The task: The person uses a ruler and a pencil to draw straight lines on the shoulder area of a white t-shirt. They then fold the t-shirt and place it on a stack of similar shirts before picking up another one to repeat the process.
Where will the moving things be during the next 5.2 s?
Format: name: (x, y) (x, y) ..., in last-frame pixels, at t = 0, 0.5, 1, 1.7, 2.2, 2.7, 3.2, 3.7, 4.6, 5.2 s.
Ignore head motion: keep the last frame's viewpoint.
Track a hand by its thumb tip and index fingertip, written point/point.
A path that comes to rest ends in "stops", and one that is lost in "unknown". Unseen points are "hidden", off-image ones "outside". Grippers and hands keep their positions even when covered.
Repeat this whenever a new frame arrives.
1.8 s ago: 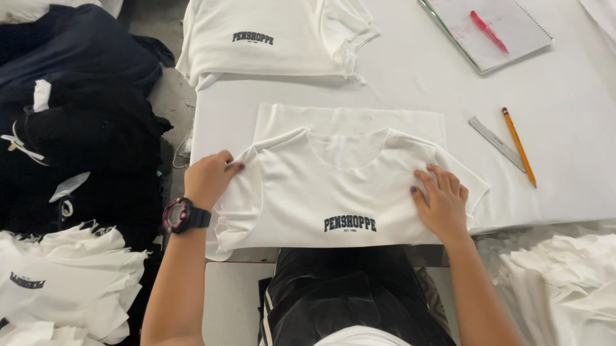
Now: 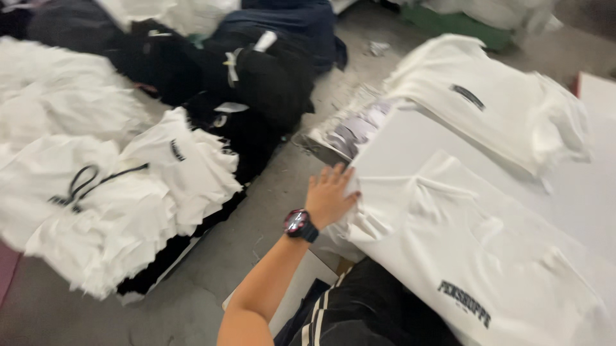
yellow pencil: hidden (596, 269) (404, 192) (448, 233) (448, 231) (448, 231) (448, 231) (473, 206) (472, 195) (470, 192)
small metal ruler: hidden (583, 255) (391, 183) (389, 184) stops
white Penshoppe t-shirt: (476, 258) (483, 276) stops
left hand: (359, 199)/(353, 174) (318, 211)/(318, 197) (401, 232)/(404, 207) (422, 232)/(413, 200) (427, 229)/(415, 198) stops

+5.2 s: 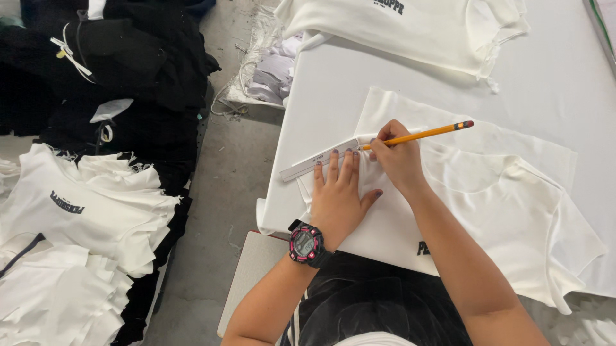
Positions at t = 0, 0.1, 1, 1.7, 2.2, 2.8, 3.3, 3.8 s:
yellow pencil: (417, 136) (417, 135) (338, 136) (329, 180) (614, 220) (591, 223) outside (577, 170)
small metal ruler: (320, 160) (318, 160) (304, 166) (319, 160) (312, 157) (297, 153) (341, 186) (340, 186)
white Penshoppe t-shirt: (450, 210) (450, 210) (450, 210) (450, 210) (450, 210) (426, 200) (433, 204) (436, 204)
right hand: (376, 148)/(378, 147) (376, 148)/(378, 147) (310, 174)/(310, 168) (312, 186)/(307, 186) (553, 225)/(539, 230) (593, 238)/(592, 234) outside/(604, 210) (596, 191)/(582, 188)

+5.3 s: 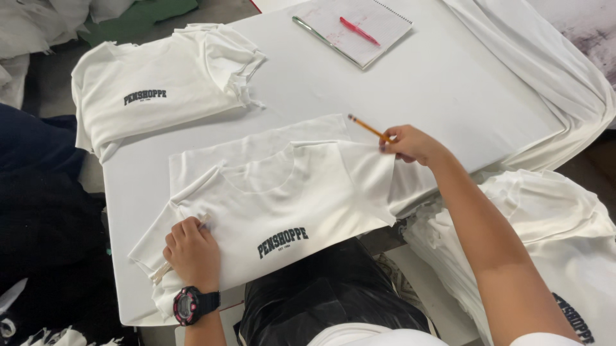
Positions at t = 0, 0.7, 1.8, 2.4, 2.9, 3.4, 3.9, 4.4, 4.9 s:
yellow pencil: (373, 132) (336, 131) (333, 135) (338, 138) (366, 143) (378, 147) (357, 122) (365, 130) (322, 200)
small metal ruler: (179, 249) (181, 250) (229, 191) (239, 181) (239, 181) (239, 181) (239, 181) (236, 185) (270, 173)
left hand: (199, 234)/(198, 231) (201, 237)/(200, 232) (276, 177)/(267, 156) (302, 174)/(295, 169) (350, 191)/(354, 171) (351, 192)/(352, 173) (349, 193)/(350, 172) (280, 179)/(278, 159) (282, 185)/(288, 182)
right hand: (378, 154)/(382, 153) (342, 146)/(348, 152) (330, 149)/(336, 148) (335, 148)/(348, 144) (367, 159)/(369, 153) (379, 163)/(382, 160) (353, 135)/(358, 130) (365, 142)/(371, 131) (332, 183)/(326, 172)

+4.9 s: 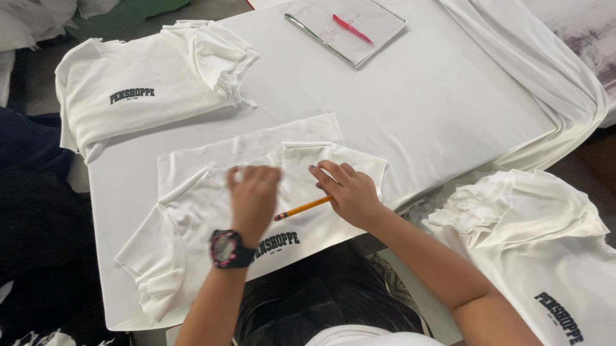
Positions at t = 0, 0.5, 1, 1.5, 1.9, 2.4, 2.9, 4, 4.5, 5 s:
yellow pencil: (313, 204) (394, 143) (364, 152) (381, 165) (372, 155) (366, 152) (366, 152) (387, 152) (371, 142) (370, 142)
small metal ruler: (260, 176) (379, 138) (359, 155) stops
left hand: (271, 188)/(278, 186) (345, 185)/(337, 163) (350, 183)/(349, 165) (349, 177)/(354, 174) (359, 176)/(357, 161) (360, 183)/(348, 163) (359, 183)/(348, 161) (363, 183)/(357, 164) stops
right hand: (323, 187)/(316, 175) (391, 157)/(390, 148) (371, 165)/(369, 156) (375, 181)/(373, 175) (372, 175)/(373, 166) (370, 173)/(370, 162) (369, 172)/(371, 162) (391, 164)/(395, 160) (343, 150)/(346, 147) (341, 151)/(346, 151)

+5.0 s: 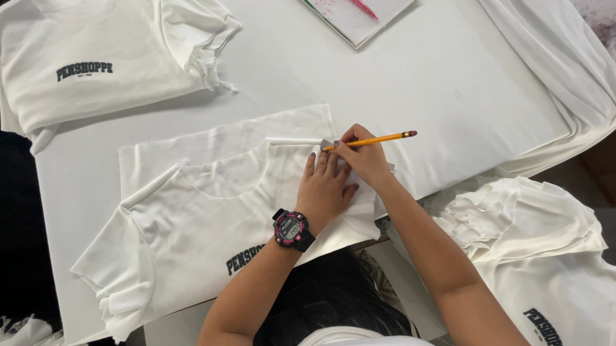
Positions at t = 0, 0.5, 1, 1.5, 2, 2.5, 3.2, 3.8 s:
yellow pencil: (371, 141) (369, 143) (356, 135) (442, 173) (434, 162) (430, 168) (401, 195) (393, 182)
small metal ruler: (357, 157) (357, 156) (358, 155) (356, 159) (355, 156) (355, 155) (358, 156) (400, 124)
left hand: (359, 189)/(352, 165) (359, 190)/(351, 168) (358, 190)/(350, 167) (357, 190)/(353, 165) (358, 188)/(353, 164) (357, 187)/(353, 164) (358, 188)/(356, 164) (169, 210)/(140, 195)
right hand: (338, 149)/(343, 149) (338, 150)/(342, 151) (329, 151)/(332, 148) (391, 172)/(398, 171) (389, 170)/(394, 170) (388, 171)/(394, 173) (382, 174)/(376, 165) (375, 159)/(381, 157)

